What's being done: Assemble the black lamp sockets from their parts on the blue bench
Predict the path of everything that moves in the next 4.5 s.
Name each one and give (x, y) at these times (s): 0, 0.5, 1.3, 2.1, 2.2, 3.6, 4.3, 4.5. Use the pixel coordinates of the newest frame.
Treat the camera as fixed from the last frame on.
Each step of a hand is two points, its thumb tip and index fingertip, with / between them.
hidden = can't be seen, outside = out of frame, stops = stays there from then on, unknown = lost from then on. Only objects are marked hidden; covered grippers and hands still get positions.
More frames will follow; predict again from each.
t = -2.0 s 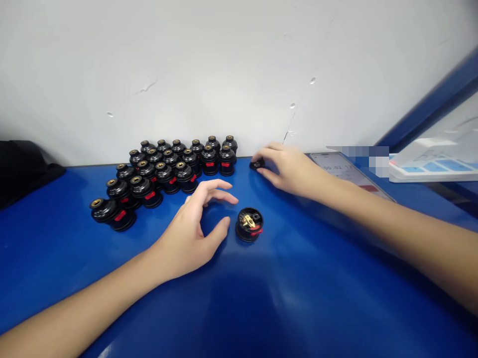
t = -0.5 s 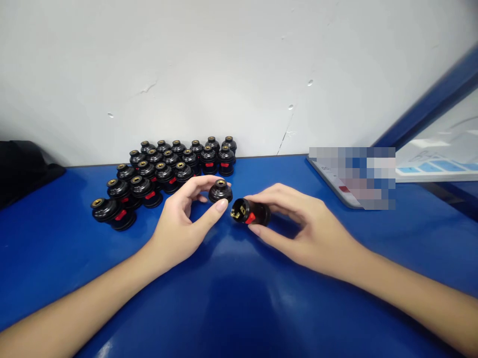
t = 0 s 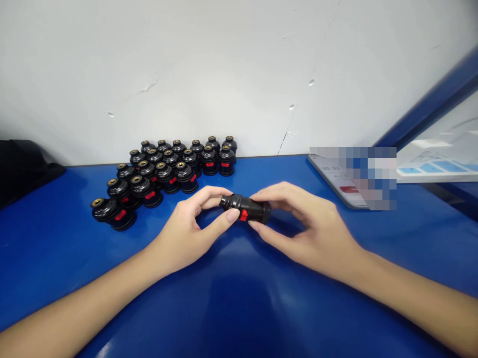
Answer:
black domed socket cap with brass insert: (231, 203) (229, 209) (228, 210) (230, 216) (231, 216) (230, 210) stops
left hand: (239, 211)/(235, 199) (241, 220)/(231, 207) (238, 220)/(239, 204) (238, 223)/(245, 210) (241, 227)/(246, 208) (236, 213)/(236, 200) (239, 220)/(238, 197) (240, 225)/(239, 205)

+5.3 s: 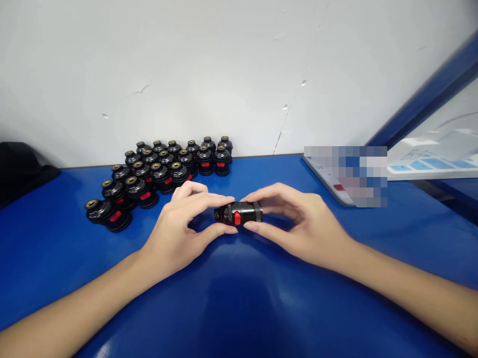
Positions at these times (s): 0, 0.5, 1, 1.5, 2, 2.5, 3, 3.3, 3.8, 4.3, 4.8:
black domed socket cap with brass insert: (224, 214) (225, 215) (227, 214) (245, 203) (248, 180) (244, 149) (241, 144) stops
black socket body with red switch: (243, 213) (245, 212) (246, 211) (245, 217) (246, 191) (243, 158) (241, 154) stops
black threaded socket ring: (258, 212) (259, 210) (260, 208) (243, 224) (245, 200) (243, 166) (240, 161) stops
left hand: (231, 224)/(233, 202) (232, 224)/(238, 206) (234, 224)/(238, 204) (231, 217)/(236, 194) (228, 218)/(233, 200) (227, 220)/(229, 195) (228, 223)/(227, 195) (233, 236)/(229, 196) stops
right hand: (247, 227)/(247, 206) (245, 226)/(249, 207) (245, 219)/(249, 207) (249, 224)/(248, 190) (257, 216)/(238, 193) (258, 170)/(238, 152) (249, 168)/(235, 146) (245, 217)/(237, 183) (244, 236)/(239, 196) (243, 238)/(239, 196) (241, 169)/(236, 137)

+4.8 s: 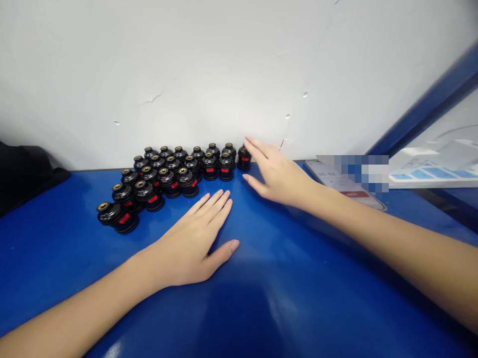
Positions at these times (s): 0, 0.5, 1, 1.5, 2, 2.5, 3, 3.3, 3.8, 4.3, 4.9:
black domed socket cap with brass insert: (245, 150) (246, 183) (251, 203) (228, 209) (224, 219) (227, 220) (224, 218) stops
black socket body with red switch: (244, 159) (245, 193) (250, 214) (244, 213) (241, 220) (243, 221) (241, 218) (240, 218) stops
black threaded socket ring: (243, 166) (244, 201) (248, 221) (258, 216) (254, 224) (255, 221) (253, 217) stops
left hand: (238, 243)/(237, 202) (238, 242)/(235, 202) (237, 241)/(235, 202) (236, 233)/(234, 187) (238, 229)/(237, 218) (237, 229)/(239, 217) (235, 227)/(238, 214) stops
right hand: (246, 175)/(242, 144) (257, 205)/(240, 181) (248, 223)/(247, 195) (251, 224)/(243, 190) (252, 233)/(247, 220) (255, 226)/(250, 199) (253, 228)/(247, 201) (252, 231)/(247, 200) (251, 228)/(247, 202) stops

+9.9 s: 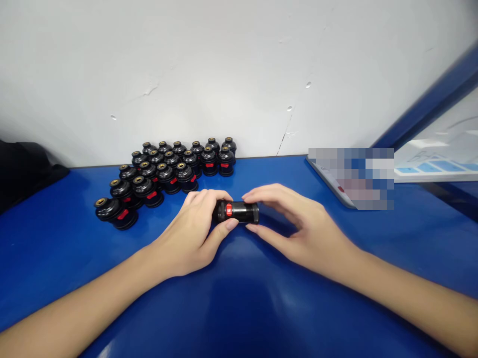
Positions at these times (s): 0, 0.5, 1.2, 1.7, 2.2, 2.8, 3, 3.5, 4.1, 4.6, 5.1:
black socket body with red switch: (239, 211) (237, 208) (237, 210) (238, 209) (239, 209) (238, 209) (238, 209) (240, 212) (244, 211) (242, 208) (250, 216)
black threaded socket ring: (255, 213) (257, 199) (260, 193) (259, 171) (261, 161) (259, 159) stops
right hand: (251, 224)/(245, 203) (255, 213)/(254, 194) (267, 215)/(258, 196) (261, 185)/(255, 177) (259, 173)/(256, 169) (258, 173)/(255, 168) (258, 172)/(255, 168) (244, 203)/(239, 213) (246, 224)/(239, 209) (247, 221)/(238, 199) (254, 222)/(248, 220)

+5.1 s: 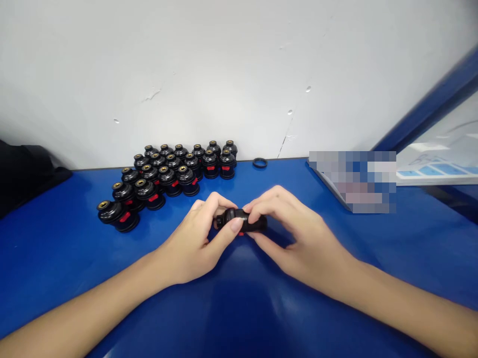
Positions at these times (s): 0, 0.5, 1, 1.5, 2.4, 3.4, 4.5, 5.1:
black domed socket cap with brass insert: (226, 219) (225, 211) (219, 209) (219, 209) (219, 209) (247, 175) hidden (246, 158)
black socket body with red switch: (252, 221) (250, 211) (280, 182) (276, 185) (277, 155) stops
black lamp socket with red switch: (227, 164) (227, 164) (227, 164) (227, 164) (227, 164) (227, 164) (227, 168) (241, 211)
left hand: (240, 218)/(238, 217) (238, 219)/(234, 206) (233, 210)/(226, 203) (233, 210)/(226, 204) (233, 210)/(226, 204) (231, 212)/(225, 191) (222, 208)/(217, 183) (216, 213)/(219, 184)
right hand: (255, 226)/(250, 224) (250, 218)/(244, 210) (269, 191)/(269, 175) (286, 189)/(286, 189) (275, 178)/(270, 152) (254, 183)/(247, 185) (238, 181)/(222, 157) (244, 229)/(242, 194)

